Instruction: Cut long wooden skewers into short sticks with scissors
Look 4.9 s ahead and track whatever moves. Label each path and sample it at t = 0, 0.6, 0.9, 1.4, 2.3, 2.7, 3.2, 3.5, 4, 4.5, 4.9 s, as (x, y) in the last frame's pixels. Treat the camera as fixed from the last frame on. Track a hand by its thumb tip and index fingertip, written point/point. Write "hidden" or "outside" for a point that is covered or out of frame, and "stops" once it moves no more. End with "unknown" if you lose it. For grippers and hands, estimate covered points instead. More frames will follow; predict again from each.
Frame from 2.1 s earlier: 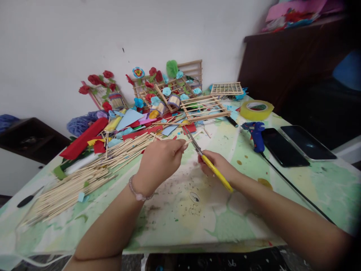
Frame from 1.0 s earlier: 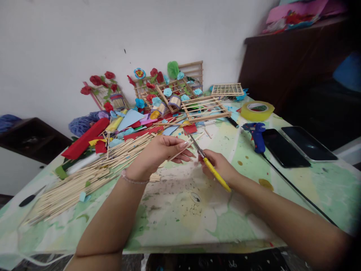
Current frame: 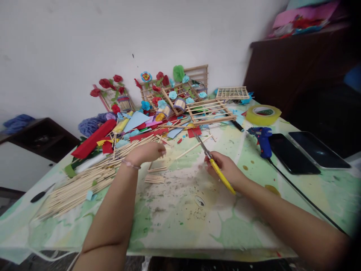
partly cut wooden skewer: (193, 148) (196, 146) (195, 146) (195, 147) (194, 146) (194, 147) (196, 155) (172, 158) hidden hidden hidden
left hand: (166, 154)/(167, 156) (194, 152)/(192, 156) (194, 152)/(191, 157) (193, 154)/(189, 161) (192, 152)/(188, 162) (192, 153)/(187, 162) (195, 160)/(192, 166) (168, 157)/(166, 161) (154, 165)/(161, 164) (168, 166)/(167, 165) (159, 170)/(162, 169)
right hand: (206, 167)/(207, 164) (203, 167)/(205, 164) (202, 172)/(203, 166) (209, 172)/(208, 169) (203, 171)/(205, 166) (212, 175)/(211, 171) (211, 172)/(210, 170) (213, 169)/(210, 166) stops

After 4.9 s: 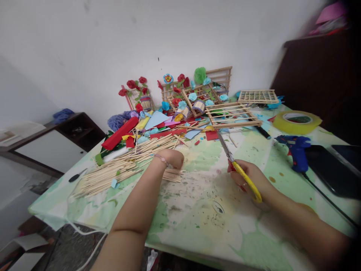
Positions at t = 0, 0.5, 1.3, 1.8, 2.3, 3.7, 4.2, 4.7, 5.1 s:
left hand: (178, 169)/(179, 168) (181, 170)/(179, 169) (169, 164)/(166, 169) (176, 164)/(174, 165) (187, 173)/(181, 168) (146, 146)/(149, 141) (155, 146)/(153, 145) (149, 140)/(149, 137) (147, 141)/(147, 139)

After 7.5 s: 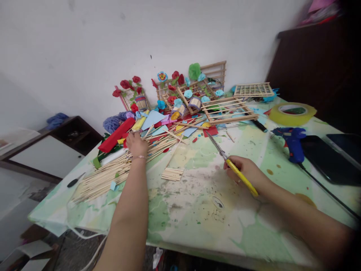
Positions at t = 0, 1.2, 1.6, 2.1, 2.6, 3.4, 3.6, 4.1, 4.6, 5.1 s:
scissors with yellow and red handles: (226, 159) (225, 160) (225, 160) (228, 158) (241, 150) (252, 144) (254, 143) (255, 144) (253, 145) (251, 145)
long wooden skewer: hidden hidden (149, 136) (152, 129) (203, 151) (213, 143) (212, 139) (212, 142) (211, 141) (210, 144)
left hand: (144, 140)/(140, 132) (152, 148)/(153, 147) (147, 140)/(147, 139) (140, 123)/(136, 119) (188, 139)/(186, 134) (175, 155)/(177, 156) (170, 167)/(177, 170) (167, 171)/(171, 172) (166, 178)/(169, 177) (166, 178)/(168, 177)
right hand: (229, 172)/(228, 171) (227, 173)/(226, 172) (227, 174)/(226, 173) (228, 172)/(227, 169) (226, 164)/(230, 163) (233, 152)/(238, 154) (234, 151)/(240, 153) (235, 151)/(240, 153) (234, 152)/(239, 154) (232, 153)/(236, 156)

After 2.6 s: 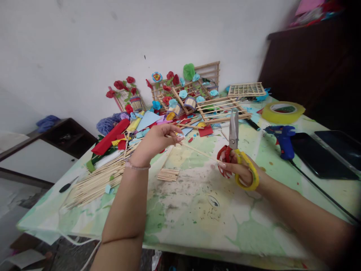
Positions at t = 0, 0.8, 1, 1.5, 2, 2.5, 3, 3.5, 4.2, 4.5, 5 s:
scissors with yellow and red handles: (234, 149) (245, 142) (246, 142) (247, 142) (246, 143) (243, 144) (243, 144) (243, 144) (244, 143) (258, 139) (266, 136)
long wooden skewer: (197, 151) (207, 142) (206, 139) (206, 141) (205, 141) (204, 143) (204, 144) (204, 143) (204, 143) (206, 129) (212, 121)
short wooden stick: hidden hidden hidden hidden hidden hidden hidden (168, 179) (157, 164) (184, 119) (183, 92)
left hand: (182, 139)/(180, 134) (170, 156)/(172, 156) (165, 168)/(172, 171) (163, 172)/(167, 173) (161, 179)/(165, 178) (162, 178)/(164, 178) (161, 177)/(163, 176) (163, 178)/(163, 179) (165, 160)/(166, 163) (195, 120)/(192, 124) (208, 106)/(203, 111)
right hand: (220, 162)/(224, 161) (226, 151)/(231, 153) (227, 149)/(233, 151) (228, 150)/(233, 152) (227, 151)/(233, 152) (225, 152)/(230, 154) (225, 152)/(231, 153) (225, 152)/(231, 153) (227, 153)/(231, 152) (237, 147)/(238, 149) (240, 145)/(241, 147)

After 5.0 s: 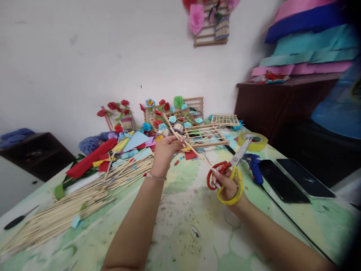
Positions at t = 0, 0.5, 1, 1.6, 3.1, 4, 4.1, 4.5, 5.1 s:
scissors with yellow and red handles: (234, 163) (224, 168) (231, 161) (226, 164) (227, 166) (227, 163) (222, 166) (221, 166) (215, 168)
long wooden skewer: (192, 148) (188, 149) (195, 170) (212, 216) (218, 209) (213, 179) (216, 184) (212, 187) (184, 162)
short wooden stick: (169, 124) (168, 126) (190, 155) (212, 180) (215, 186) (197, 156) (201, 161) (205, 164) (174, 142)
left hand: (188, 137)/(185, 140) (189, 140)/(187, 142) (199, 158)/(197, 160) (221, 184)/(216, 187) (225, 188)/(220, 194) (206, 158)/(204, 160) (208, 161)/(204, 164) (212, 165)/(208, 168) (184, 146)/(180, 148)
right hand: (214, 171)/(217, 172) (207, 176)/(211, 178) (216, 168)/(214, 172) (213, 170)/(214, 173) (213, 170)/(212, 175) (214, 166)/(212, 170) (211, 170)/(208, 172) (209, 173)/(208, 173) (211, 177)/(216, 178)

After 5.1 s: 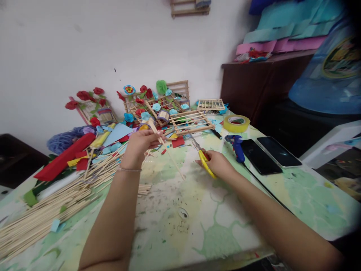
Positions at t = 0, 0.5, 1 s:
scissors with yellow and red handles: (201, 153) (198, 163) (198, 166)
long wooden skewer: (168, 150) (185, 165) (203, 171)
short wooden stick: (155, 130) (176, 144) (191, 149)
left hand: (166, 133)/(163, 136) (185, 145)/(181, 148) (200, 152)/(198, 155)
right hand: (197, 162)/(203, 162) (200, 157)/(200, 160) (192, 160)/(193, 170)

